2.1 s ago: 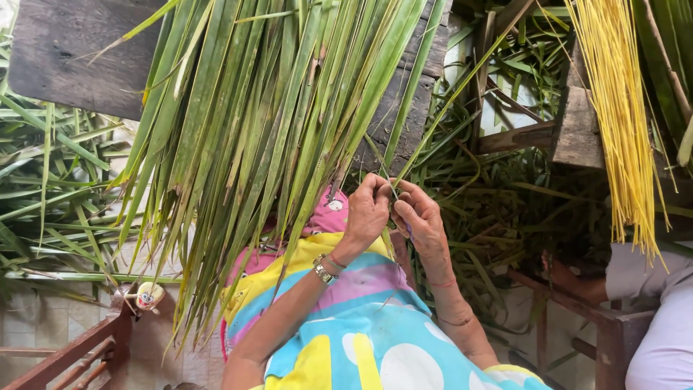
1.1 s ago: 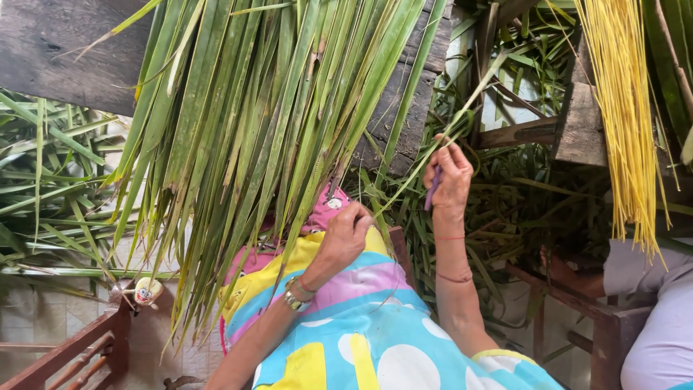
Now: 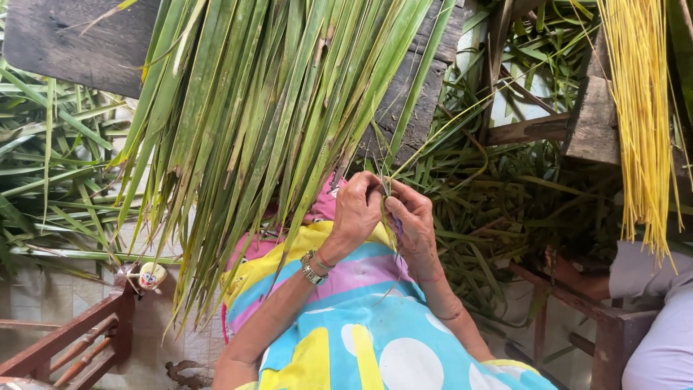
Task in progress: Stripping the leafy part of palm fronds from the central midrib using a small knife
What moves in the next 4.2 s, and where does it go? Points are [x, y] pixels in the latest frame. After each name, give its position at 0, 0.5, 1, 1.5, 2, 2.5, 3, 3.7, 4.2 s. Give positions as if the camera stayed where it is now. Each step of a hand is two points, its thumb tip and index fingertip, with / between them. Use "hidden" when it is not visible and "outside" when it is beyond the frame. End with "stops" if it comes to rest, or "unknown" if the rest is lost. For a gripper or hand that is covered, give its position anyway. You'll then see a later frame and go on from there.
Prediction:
small knife with purple handle: [391, 206] [389, 200] [416, 177] [424, 169] [430, 160] [449, 148] [472, 135] [396, 191] [408, 186]
thin, partly stripped palm midrib: [431, 139] [429, 124] [430, 126] [431, 129] [415, 145] [398, 164] [375, 191] [394, 167] [399, 170]
left hand: [378, 188]/[382, 189] [377, 187]/[378, 190] [367, 207]/[366, 214] [348, 224]/[347, 231] [324, 239]/[324, 245] [295, 258]/[294, 257] [286, 262]/[288, 261] [326, 222]/[330, 231] [330, 236]/[330, 244]
right hand: [387, 200]/[386, 178] [385, 191]/[387, 172] [420, 150]/[416, 136] [433, 139]/[426, 127] [436, 130]/[431, 119] [463, 117]/[455, 105] [490, 103]/[485, 98] [392, 190]/[392, 170] [405, 173]/[402, 162]

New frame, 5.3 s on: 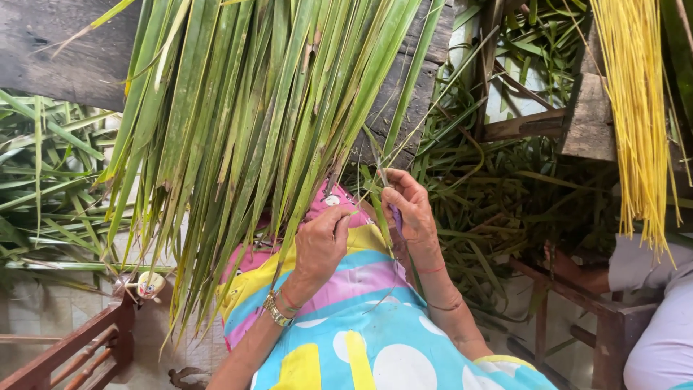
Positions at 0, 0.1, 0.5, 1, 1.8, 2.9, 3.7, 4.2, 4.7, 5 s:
small knife with purple handle: [391, 197] [384, 195] [380, 196] [392, 186] [413, 177] [371, 204] [362, 206] [378, 204] [390, 197] [397, 196]
thin, partly stripped palm midrib: [388, 165] [383, 164] [371, 174] [375, 173] [370, 179] [367, 193] [368, 192] [371, 189] [370, 200] [366, 205]
left hand: [350, 216]/[354, 214] [340, 215]/[346, 212] [329, 220]/[334, 213] [325, 231]/[331, 220] [288, 241]/[287, 239] [353, 211]/[356, 219] [353, 213]/[357, 219] [351, 217]/[356, 224] [343, 232]/[347, 240] [335, 240]/[340, 248]
right hand: [385, 190]/[384, 172] [379, 190]/[376, 173] [374, 186]/[369, 169] [388, 173]/[381, 160] [410, 159]/[407, 149] [369, 208]/[364, 191] [367, 217]/[360, 201] [371, 207]/[364, 191] [387, 192]/[382, 179] [393, 187]/[387, 176]

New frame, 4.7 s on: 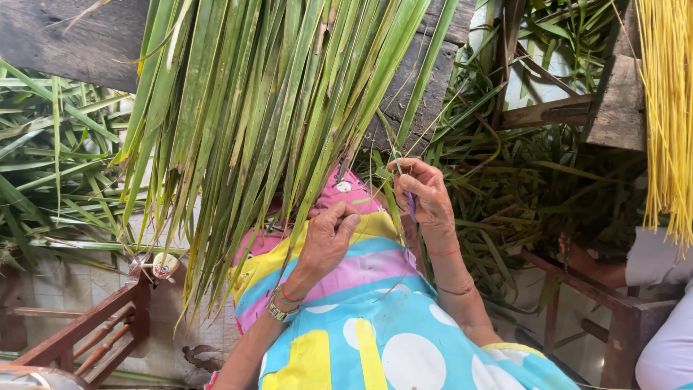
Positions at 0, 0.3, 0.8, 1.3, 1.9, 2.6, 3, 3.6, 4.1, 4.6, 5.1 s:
small knife with purple handle: [404, 182] [412, 181] [437, 164] [475, 143] [452, 174] [419, 154] [423, 155] [407, 166] [427, 164] [449, 163] [427, 172]
thin, partly stripped palm midrib: [383, 184] [379, 190] [378, 190] [337, 190] [250, 102] [363, 152] [396, 147] [413, 144] [411, 158] [404, 163] [402, 165]
left hand: [356, 216]/[359, 224] [347, 223]/[352, 232] [332, 242]/[333, 248] [304, 232]/[308, 233] [320, 103]/[315, 102] [398, 180]/[406, 169] [358, 168]/[362, 180] [381, 169]/[386, 179] [373, 188]/[378, 200] [340, 208]/[346, 218] [390, 177]/[395, 182]
right hand: [401, 177]/[397, 164] [408, 173]/[402, 161] [435, 151]/[428, 138] [488, 108]/[481, 102] [448, 166]/[446, 150] [418, 136]/[413, 128] [420, 138]/[417, 128] [401, 165]/[395, 152] [425, 152]/[421, 140] [453, 139]/[448, 128] [424, 157]/[418, 146]

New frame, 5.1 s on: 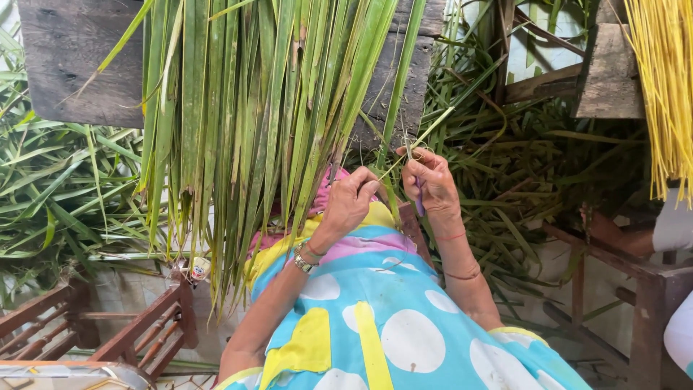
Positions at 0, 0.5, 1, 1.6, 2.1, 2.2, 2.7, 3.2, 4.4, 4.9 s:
small knife with purple handle: [415, 174] [469, 157] [406, 177] [429, 164] [451, 149] [430, 166] [407, 180] [476, 134] [442, 145] [453, 137]
thin, partly stripped palm midrib: [388, 171] [382, 175] [384, 179] [380, 191] [366, 184] [362, 190] [364, 193] [256, 212] outside [121, 192]
left hand: [376, 185]/[381, 189] [355, 199]/[359, 203] [371, 189]/[376, 194] [367, 200]/[371, 205] [350, 203]/[355, 209] [354, 200]/[358, 206] [351, 202]/[355, 209] [265, 203]/[270, 209] [1, 336]/outside [151, 226]/[150, 217]
right hand: [409, 160]/[403, 149] [476, 125]/[470, 119] [400, 170]/[398, 164] [427, 150]/[425, 141] [450, 135]/[444, 130] [425, 155]/[421, 146] [401, 168]/[401, 155] [469, 129]/[480, 112] [435, 144]/[433, 131] [443, 142]/[446, 127]

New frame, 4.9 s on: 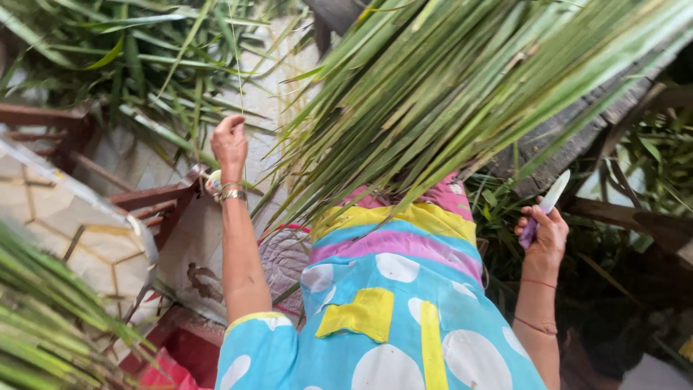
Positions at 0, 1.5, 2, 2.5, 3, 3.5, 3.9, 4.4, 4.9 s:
small knife with purple handle: [545, 208] [526, 179] [530, 198] [562, 196] [577, 209] [649, 262] outside [578, 203] [526, 175]
long green palm leaflet: [601, 106] [611, 109] [628, 120] [646, 133] [619, 163] [676, 257] outside [653, 104] [665, 126]
left hand: [239, 127]/[244, 118] [461, 185]/[459, 178] [499, 210]/[494, 203] [494, 227]/[502, 229] [538, 224]/[546, 210] [580, 218]/[594, 213] [550, 209]/[567, 208] [513, 161]/[504, 154] [477, 188]/[479, 195]
right hand: [535, 207]/[541, 197] [507, 180]/[507, 185] [509, 200]/[510, 201] [545, 194]/[540, 192] [544, 214]/[557, 203] [611, 289]/[607, 261] outside [573, 204]/[570, 198] [520, 186]/[522, 175]

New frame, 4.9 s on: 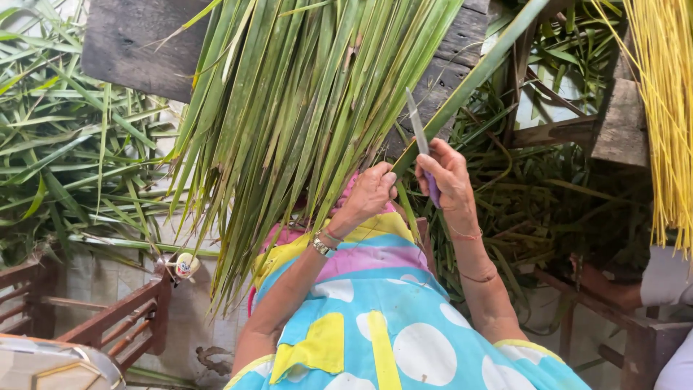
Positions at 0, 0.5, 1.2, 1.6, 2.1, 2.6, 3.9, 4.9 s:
small knife with purple handle: [422, 146] [407, 202] [402, 202] [395, 196] [437, 155] [627, 106] [692, 53] [440, 176]
long green palm leaflet: [487, 65] [453, 69] [445, 72] [435, 71] [502, 82] [531, 135] [314, 78] [563, 107]
left hand: [392, 174]/[398, 178] [367, 175]/[377, 174] [364, 180]/[368, 179] [360, 180]/[366, 177] [383, 195]/[389, 194] [312, 211]/[321, 210] [247, 214]/[247, 210] [405, 184]/[404, 186]
right hand: [421, 159]/[420, 147] [412, 221]/[417, 203] [409, 224]/[414, 206] [405, 220]/[410, 204] [439, 175]/[439, 160] [612, 110]/[607, 101] [690, 66]/[692, 55] [421, 176]/[425, 185]

